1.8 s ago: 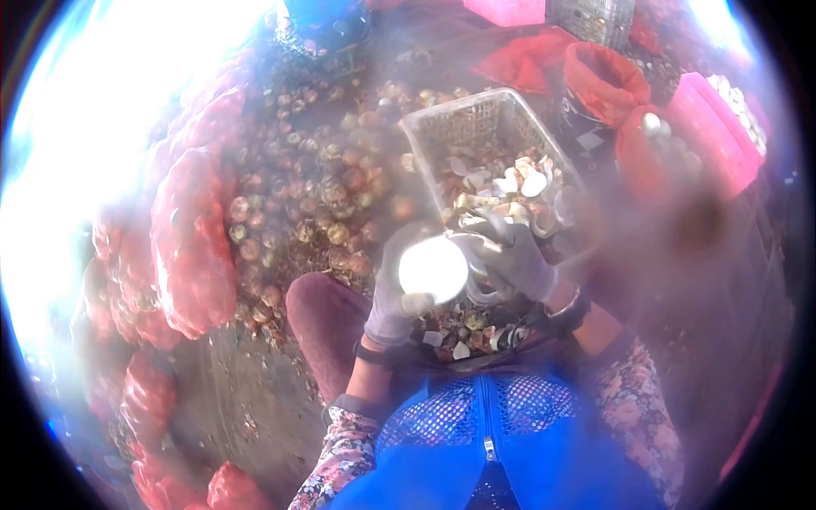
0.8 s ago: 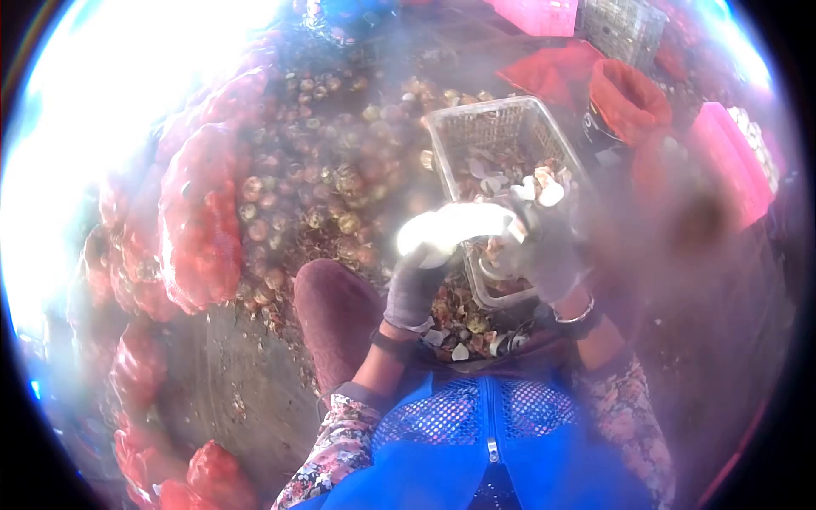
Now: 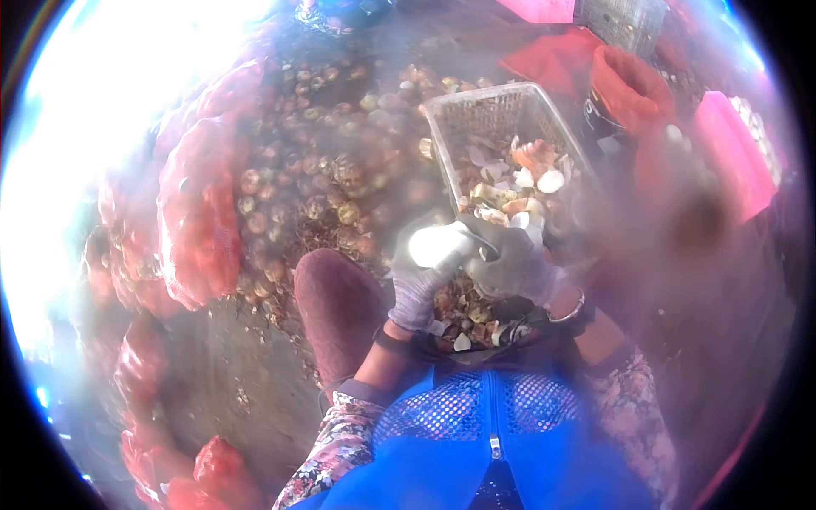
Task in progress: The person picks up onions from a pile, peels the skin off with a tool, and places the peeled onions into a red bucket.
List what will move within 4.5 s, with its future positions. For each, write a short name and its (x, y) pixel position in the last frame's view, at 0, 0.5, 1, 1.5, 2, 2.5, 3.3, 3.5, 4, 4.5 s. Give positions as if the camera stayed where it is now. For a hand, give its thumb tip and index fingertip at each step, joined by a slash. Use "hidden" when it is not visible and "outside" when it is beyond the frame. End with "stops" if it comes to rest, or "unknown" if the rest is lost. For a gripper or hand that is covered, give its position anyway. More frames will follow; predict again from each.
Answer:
white peeled onion: (433, 247) (421, 244) (430, 235) (646, 158) hidden hidden hidden hidden hidden hidden
small peeling knife: (477, 240) hidden hidden hidden (499, 130) (454, 172) (408, 215) (379, 184) (430, 199) (481, 224)
brown-skinned onion: hidden hidden hidden hidden hidden hidden (396, 236) (363, 208) (382, 232) (416, 225)
left hand: (458, 251)/(432, 219) (419, 244)/(425, 217) (431, 240)/(440, 216) (423, 244)/(435, 212) (317, 257)/(336, 227) (301, 241)/(329, 214) (322, 243)/(337, 232) (330, 235)/(335, 222) (406, 253)/(378, 191) (469, 254)/(389, 184)
right hand: (471, 261)/(461, 231) (506, 231)/(489, 204) (486, 234)/(461, 220) (651, 168)/(650, 154) (507, 164)/(506, 137) (425, 217)/(432, 208) (396, 240)/(409, 223) (360, 224)/(370, 179) (448, 228)/(430, 190) (481, 247)/(449, 208)

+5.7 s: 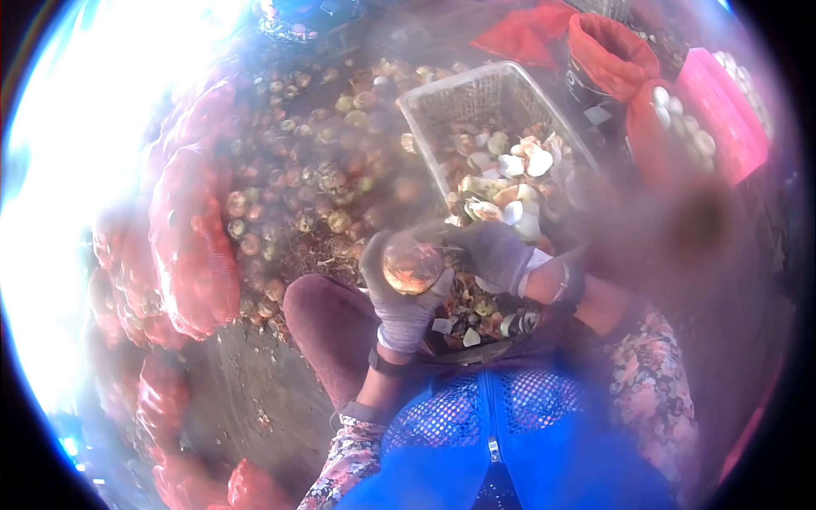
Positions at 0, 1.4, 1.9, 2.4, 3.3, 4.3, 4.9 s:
small peeling knife: (449, 249) hidden hidden hidden (462, 233) hidden hidden
brown-skinned onion: (412, 263) (432, 286) (434, 242) (394, 265) (412, 240) (431, 269) (432, 299)
left hand: (447, 268)/(385, 234) (404, 274)/(437, 251) (456, 252)/(440, 222) (351, 251)/(404, 228) (439, 259)/(395, 210) (390, 261)/(444, 247) (400, 297)/(463, 256)
right hand: (459, 252)/(432, 232) (452, 263)/(436, 237) (457, 226)/(452, 214) (495, 212)/(493, 191) (456, 253)/(441, 231) (449, 242)/(432, 213) (471, 256)/(447, 238)

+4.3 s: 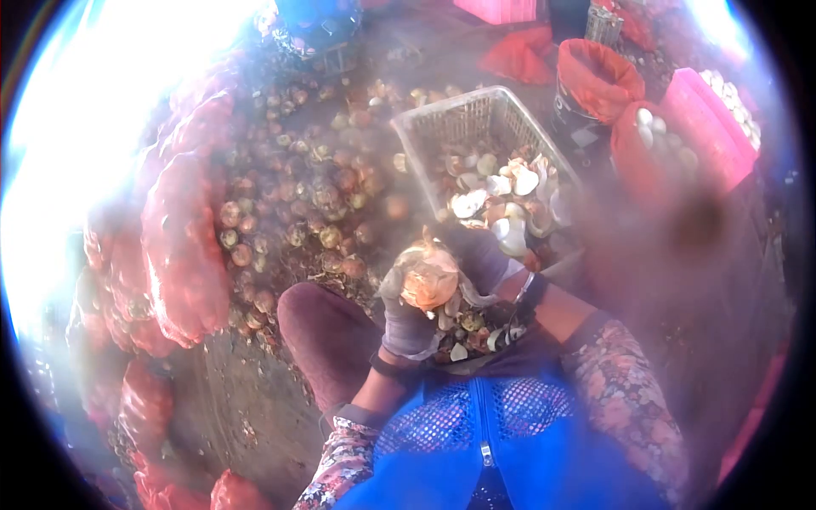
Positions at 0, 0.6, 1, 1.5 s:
brown-skinned onion: (427, 277) (430, 302) (442, 302) (454, 290)
left hand: (389, 268)/(439, 256) (401, 298)/(458, 263) (449, 286)/(482, 252) (486, 267)/(496, 231)
right hand: (442, 255)/(427, 226) (464, 267)/(442, 248) (459, 265)/(439, 241) (468, 236)/(460, 203)

